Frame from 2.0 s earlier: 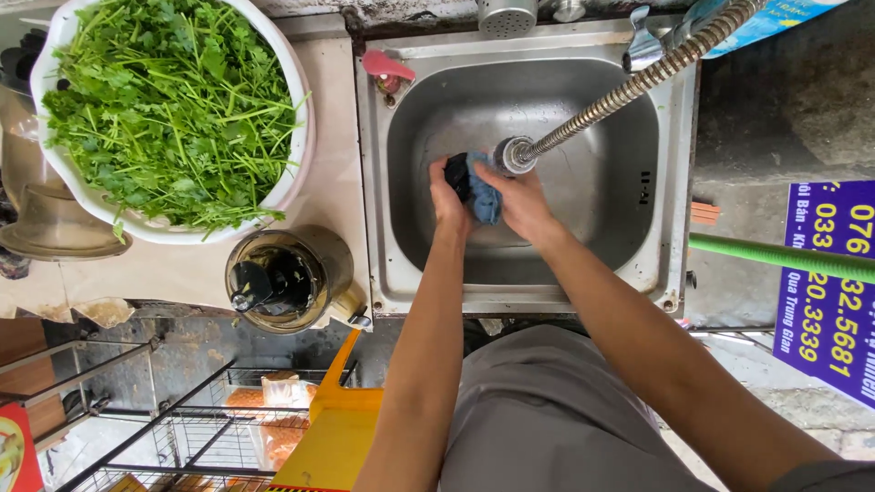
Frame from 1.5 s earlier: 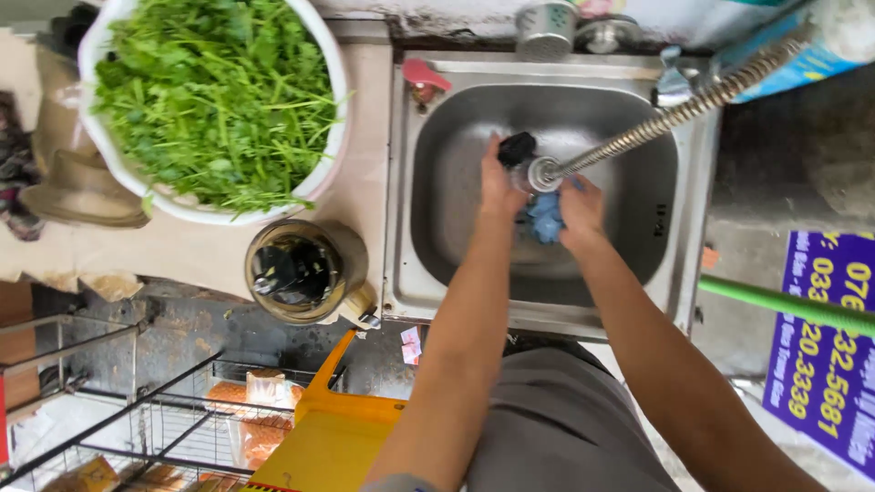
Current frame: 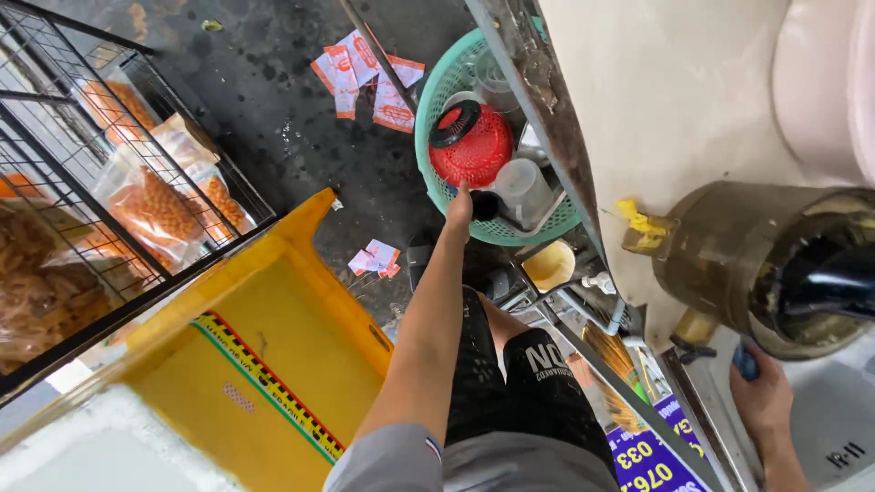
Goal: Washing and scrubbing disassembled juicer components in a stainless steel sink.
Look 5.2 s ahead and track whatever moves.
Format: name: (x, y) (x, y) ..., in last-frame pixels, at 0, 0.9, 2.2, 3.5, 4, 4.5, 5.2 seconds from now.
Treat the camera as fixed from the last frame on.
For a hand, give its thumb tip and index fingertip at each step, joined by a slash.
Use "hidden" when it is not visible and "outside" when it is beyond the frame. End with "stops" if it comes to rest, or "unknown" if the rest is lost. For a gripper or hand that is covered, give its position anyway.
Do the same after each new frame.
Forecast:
blue cleaning cloth: (745, 361) (777, 416) stops
black juicer auger: (827, 280) (866, 320) (798, 407) (805, 389) (838, 374) (829, 368) (808, 351)
left hand: (466, 183)/(467, 196) outside (799, 361)/(796, 384) (833, 359)/(819, 380) (852, 412)/outside (843, 405)/outside (820, 381)/(854, 341)
right hand: (736, 367)/(749, 349) outside (851, 442)/outside (812, 444)/(830, 434) outside outside (848, 383)/(842, 370)

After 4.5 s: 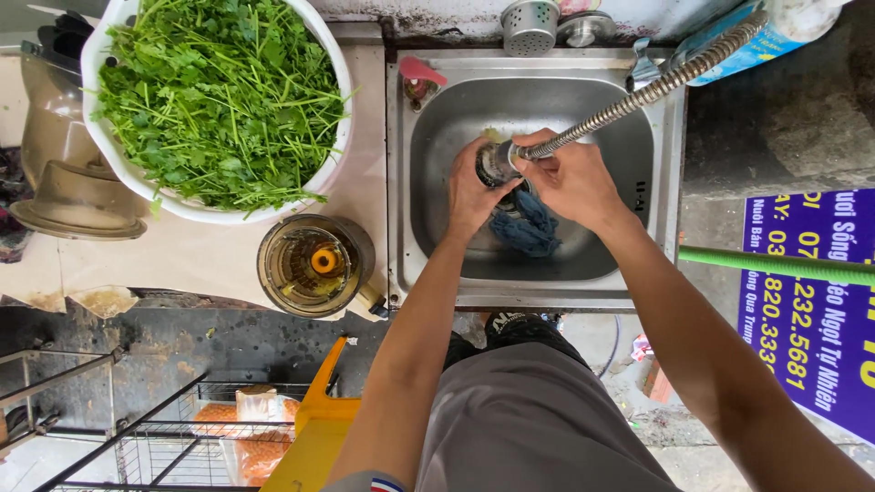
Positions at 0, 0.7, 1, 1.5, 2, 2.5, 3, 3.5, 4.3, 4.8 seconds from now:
black juicer auger: (492, 165) (485, 164) (491, 167) (486, 175) (492, 183) (493, 185) (487, 175) (485, 180) (468, 158) (471, 160)
flexible metal faucet sprayer: (505, 160) (525, 156) (524, 157) (519, 155) (518, 153) (518, 153) (518, 153) (518, 153) (506, 157) (513, 135)
left hand: (519, 181)/(485, 139) (507, 175)/(473, 138) (513, 186)/(480, 131) (493, 194)/(477, 148) (481, 203)/(483, 157) (483, 208)/(484, 148) (490, 198)/(477, 145) (476, 203)/(480, 149) (491, 182)/(455, 140) (490, 178)/(461, 144)
right hand: (518, 165)/(517, 145) (497, 169)/(498, 157) (494, 172)/(500, 150) (495, 179)/(491, 158) (512, 174)/(505, 161) (502, 180)/(501, 161) (494, 173)/(499, 163) (491, 182)/(499, 166) (490, 185)/(511, 115) (499, 156)/(511, 118)

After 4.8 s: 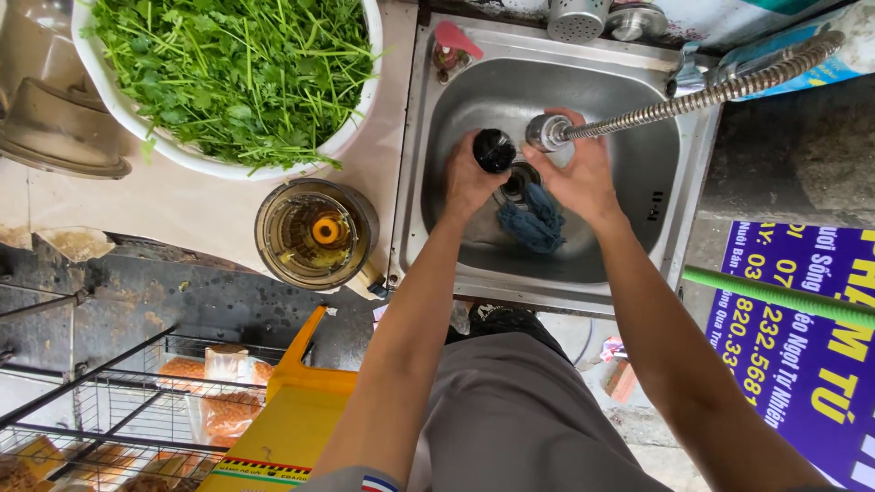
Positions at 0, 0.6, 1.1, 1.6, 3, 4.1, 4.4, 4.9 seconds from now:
black juicer auger: (494, 150) (486, 143) (491, 145) (485, 137) (492, 141) (522, 142) (515, 138) (524, 155)
flexible metal faucet sprayer: (547, 133) (534, 138) (536, 146) (534, 148) (568, 153) (571, 143) stops
thin wooden skewer: hidden hidden hidden hidden hidden outside (664, 213) (624, 167)
left hand: (510, 172)/(486, 132) (506, 161)/(484, 114) (504, 165)/(488, 117) (494, 164)/(499, 118) (514, 161)/(485, 113) (544, 167)/(522, 118) (532, 160)/(507, 112) (539, 174)/(525, 124)
right hand: (528, 153)/(550, 114) (512, 160)/(533, 111) (523, 167)/(535, 140) (510, 164)/(520, 149) (552, 170)/(569, 130) outside (665, 226)/(675, 208) (554, 162)/(560, 152)

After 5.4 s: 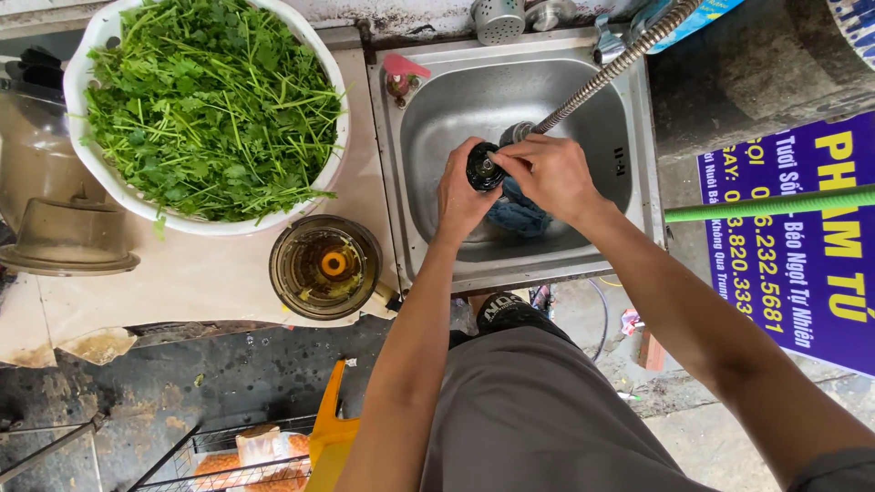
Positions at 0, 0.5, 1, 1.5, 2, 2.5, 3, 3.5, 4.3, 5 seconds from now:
black juicer auger: (484, 167) (489, 164) (484, 166) (491, 158) (469, 183) (482, 156) (489, 157) (493, 161) (487, 144) (462, 133)
thin wooden skewer: (495, 163) (523, 160) (550, 158) (574, 159) (528, 142) (574, 166) (581, 164) (549, 159) (641, 133) outside
left hand: (502, 181)/(480, 138) (503, 187)/(483, 139) (494, 188)/(473, 140) (498, 179)/(482, 132) (491, 189)/(466, 180) (493, 171)/(476, 131) (507, 174)/(484, 134) (511, 178)/(488, 135) (475, 132)/(500, 127) (491, 143)/(452, 123)
right hand: (502, 157)/(505, 152) (498, 172)/(498, 174) (513, 161)/(513, 166) (551, 154)/(539, 159) (511, 141)/(503, 138) (558, 159)/(542, 158) (554, 159)/(544, 159) (516, 158)/(514, 158) (651, 137)/(620, 148) outside

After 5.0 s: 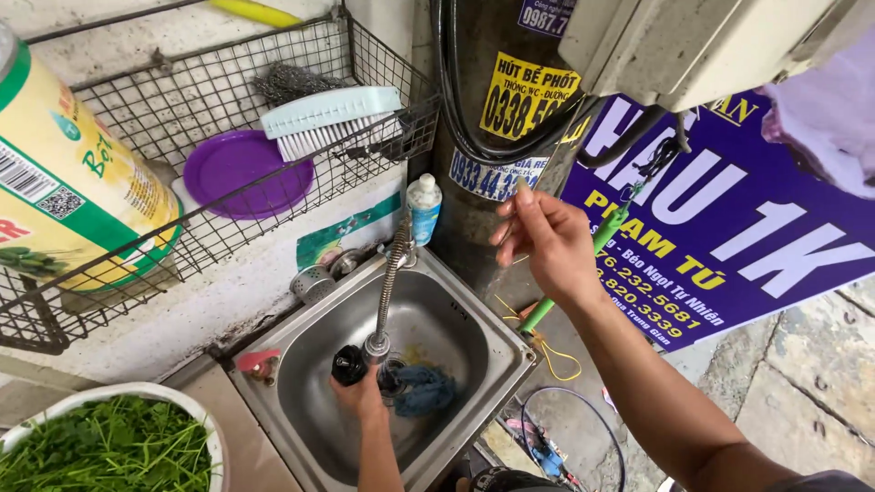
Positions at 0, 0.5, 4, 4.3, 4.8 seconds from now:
blue cleaning cloth: (422, 390) (422, 390) (422, 390) (422, 390) (413, 310)
black juicer auger: (350, 365) (354, 376) outside outside hidden
flexible metal faucet sprayer: (376, 346) (376, 346) (392, 327) (369, 332) (380, 293)
thin wooden skewer: (521, 184) (545, 112) hidden hidden hidden
left hand: (374, 356)/(340, 362) (377, 368)/(343, 373) outside outside outside
right hand: (527, 194)/(502, 214) (549, 126)/(523, 141) (390, 307)/(392, 299) (372, 322)/(366, 304) (415, 298)/(412, 294)

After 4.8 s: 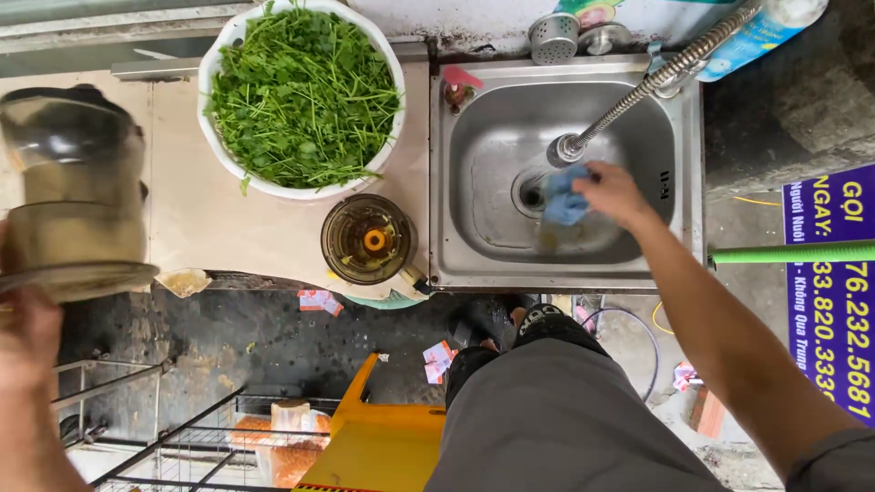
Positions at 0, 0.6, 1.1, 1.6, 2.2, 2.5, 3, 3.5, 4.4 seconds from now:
blue cleaning cloth: (565, 195) (595, 143) stops
translucent brown juicer hopper: (75, 191) (316, 302) (512, 168) (523, 177) (516, 189) (510, 182) (507, 208) (502, 211) (498, 184)
flexible metal faucet sprayer: (566, 149) (566, 149) (627, 175) (552, 143) (542, 157) (545, 150) (539, 156) (532, 161) (583, 177)
left hand: (55, 285)/(47, 255) (313, 285)/(304, 235) (510, 156)/(507, 140) (520, 154)/(515, 136) (523, 186)/(511, 188) (517, 173)/(491, 163) (494, 181)/(491, 169) (493, 180)/(487, 164) (536, 200)/(547, 159)
right hand: (572, 185)/(571, 179) (551, 180)/(545, 141) (618, 183)/(612, 171) (549, 134)/(548, 126) (544, 153)/(545, 148) (543, 152)/(541, 145) (545, 150)/(543, 146) (539, 155)/(534, 150) (590, 175)/(582, 166)

